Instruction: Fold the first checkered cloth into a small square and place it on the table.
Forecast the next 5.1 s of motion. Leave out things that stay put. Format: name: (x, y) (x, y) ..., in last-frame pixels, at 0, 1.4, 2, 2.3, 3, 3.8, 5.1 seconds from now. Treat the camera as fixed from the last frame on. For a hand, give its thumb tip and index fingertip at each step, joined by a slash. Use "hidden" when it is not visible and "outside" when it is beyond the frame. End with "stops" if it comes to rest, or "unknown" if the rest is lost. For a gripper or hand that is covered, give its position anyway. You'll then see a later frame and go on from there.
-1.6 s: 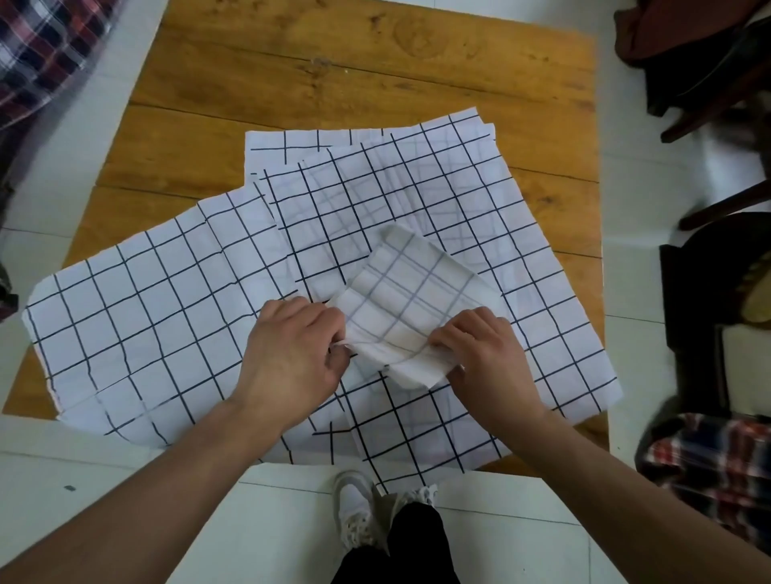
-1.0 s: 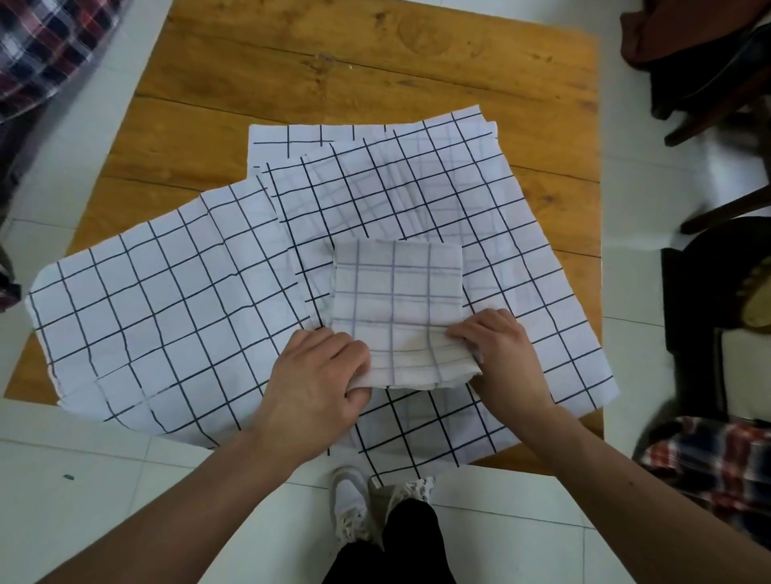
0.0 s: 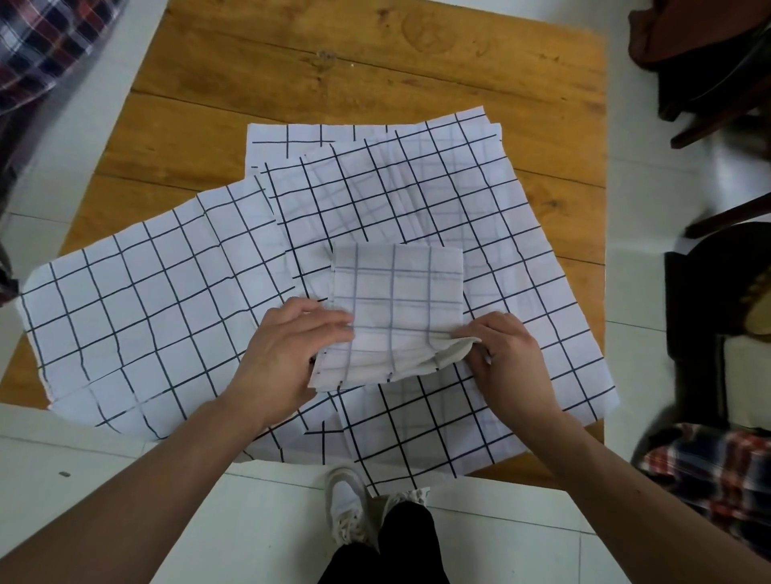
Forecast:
small folded white checkered cloth: (394, 313) (395, 287) (397, 284) (397, 283) (401, 283) (401, 286) (402, 271)
left hand: (315, 394)/(352, 334) (352, 309)/(330, 282) (347, 302)/(340, 280) (345, 303)/(348, 285) (391, 313)/(395, 273) (369, 308)/(357, 240) (379, 292)/(373, 294)
right hand: (463, 346)/(455, 335) (461, 316)/(463, 338) (456, 317)/(470, 312) (393, 316)/(390, 287) (410, 314)/(433, 248) (455, 311)/(456, 251) (428, 334)/(432, 289)

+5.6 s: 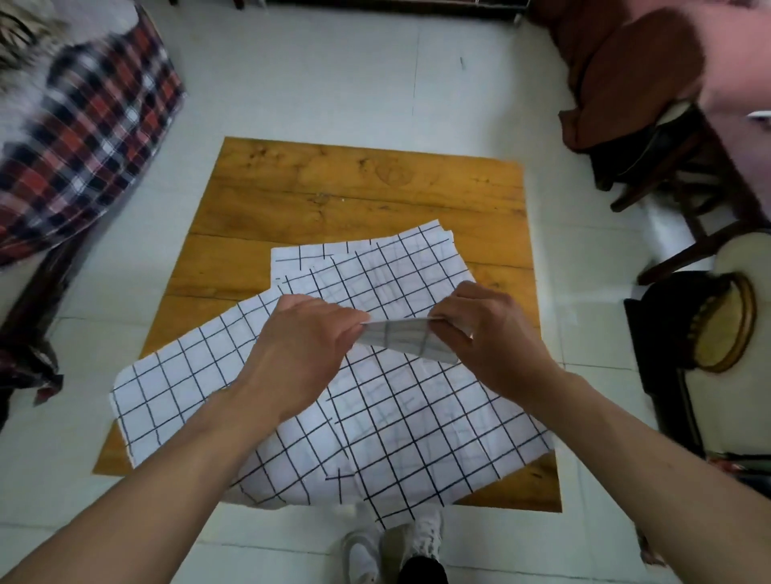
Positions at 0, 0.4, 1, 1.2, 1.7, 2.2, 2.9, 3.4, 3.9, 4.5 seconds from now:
small folded white checkered cloth: (404, 336) (400, 321) outside outside hidden outside outside outside outside outside
left hand: (358, 315)/(370, 324) (241, 312)/(239, 327) unknown
right hand: (433, 319)/(430, 322) (506, 263)/(498, 286) unknown

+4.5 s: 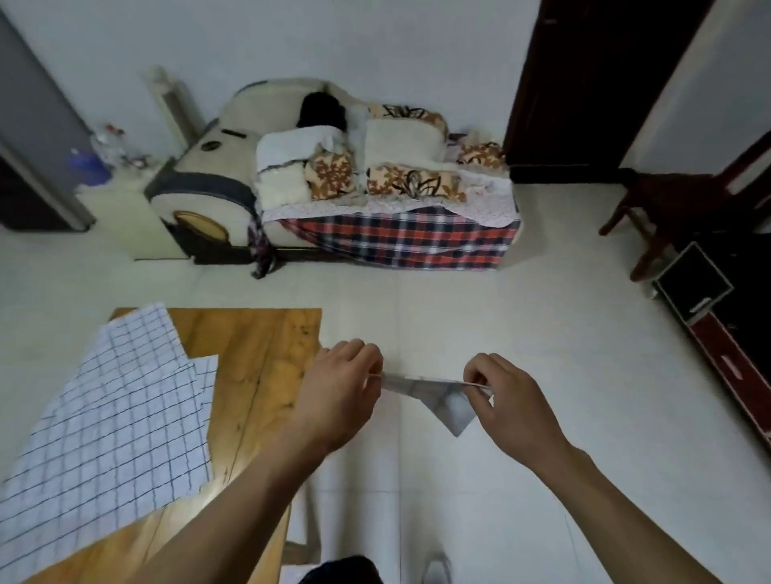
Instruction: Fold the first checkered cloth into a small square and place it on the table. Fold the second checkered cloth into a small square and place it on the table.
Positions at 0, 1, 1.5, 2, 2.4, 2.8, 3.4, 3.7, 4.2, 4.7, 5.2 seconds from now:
small folded white checkered cloth: (436, 399) (279, 318) (273, 315) (282, 336) (270, 331) stops
left hand: (376, 377)/(375, 375) (213, 293)/(210, 291) (225, 266)/(225, 267) (250, 291)/(244, 287) (217, 285)/(209, 283) (159, 339)/(137, 340) outside outside outside outside outside
right hand: (473, 387)/(472, 391) (282, 280)/(281, 278) (266, 276)/(272, 273) (287, 291)/(280, 289) (266, 264)/(259, 264) (212, 292)/(197, 291) (68, 559)/(30, 568) outside outside outside outside

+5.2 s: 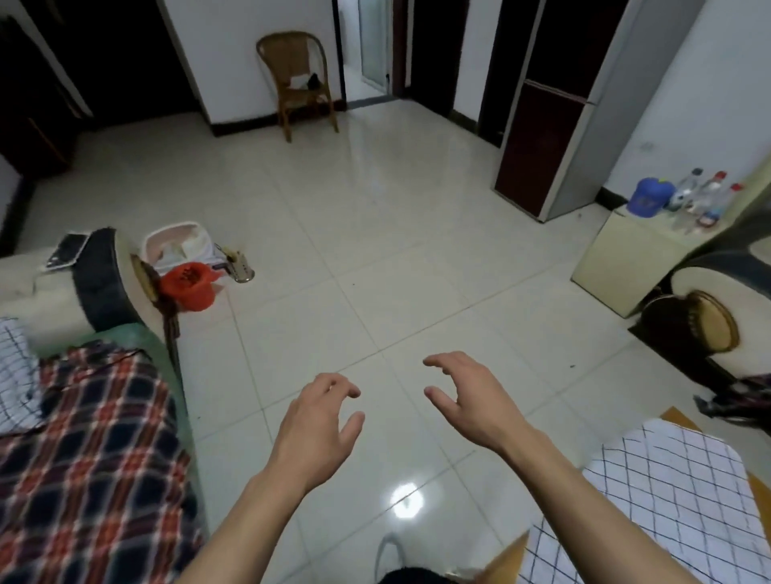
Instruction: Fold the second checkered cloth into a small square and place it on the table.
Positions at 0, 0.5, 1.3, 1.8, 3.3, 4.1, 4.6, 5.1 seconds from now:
white cloth with black grid: (578, 548) (578, 548) (578, 548) (578, 548) outside (678, 528) (681, 558) outside
left hand: (358, 411)/(356, 396) (491, 303)/(496, 291) (645, 356)/(662, 358) (669, 436)/(680, 452) (577, 508)/(579, 510) (649, 448)/(644, 449) (712, 512)/(704, 513) outside
right hand: (428, 389)/(425, 362) (546, 319)/(559, 291) (724, 467)/outside (681, 545)/outside (532, 556)/(552, 574) (567, 539)/(572, 536) outside outside

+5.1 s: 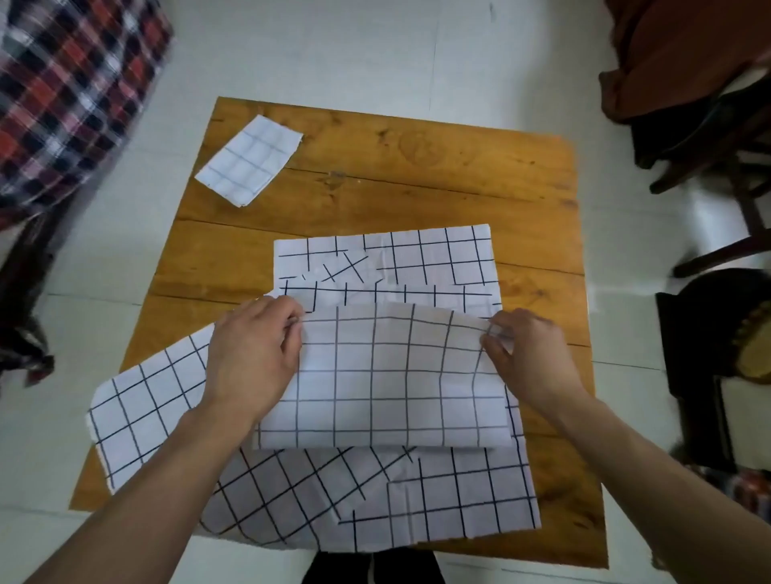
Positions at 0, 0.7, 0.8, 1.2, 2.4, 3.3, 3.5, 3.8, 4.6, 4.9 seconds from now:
white cloth with black grid: (385, 378) (384, 361) (382, 360) (383, 359) (382, 358) (383, 360) (384, 361) (384, 359) (383, 364) (411, 364)
left hand: (292, 327)/(296, 325) (309, 303)/(302, 270) (309, 312)/(303, 285) (313, 379)/(309, 356) (357, 432)/(347, 389) (284, 440)/(293, 384) (272, 453)/(291, 401) (265, 457)/(291, 406) (345, 416)/(333, 420) (341, 409)/(342, 393)
right hand: (486, 335)/(490, 340) (456, 313)/(462, 283) (450, 321)/(453, 291) (426, 378)/(426, 339) (438, 430)/(445, 368) (396, 415)/(404, 361) (382, 421)/(399, 364) (382, 423)/(399, 365) (350, 443)/(355, 414) (400, 433)/(401, 426)

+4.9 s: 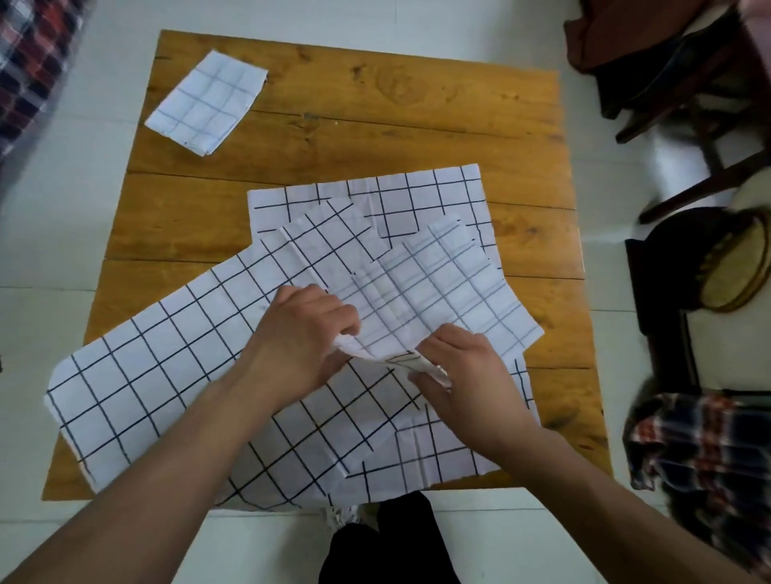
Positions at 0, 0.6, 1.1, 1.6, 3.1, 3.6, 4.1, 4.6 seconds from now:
white cloth with black grid: (416, 303) (374, 312) (388, 330) (391, 311) (391, 279) stops
left hand: (345, 357)/(346, 340) (267, 410)/(279, 378) (299, 411)/(305, 389) (339, 394)/(334, 373) (324, 281)/(320, 297) (326, 318)/(301, 280) (324, 319)/(305, 293) (325, 323)/(315, 297)
right hand: (412, 373)/(412, 366) (429, 373)/(418, 371) (482, 396)/(476, 380) (477, 357)/(472, 356) (466, 308)/(473, 304) (464, 299)/(471, 306) (460, 297)/(465, 301) (459, 297)/(470, 291)

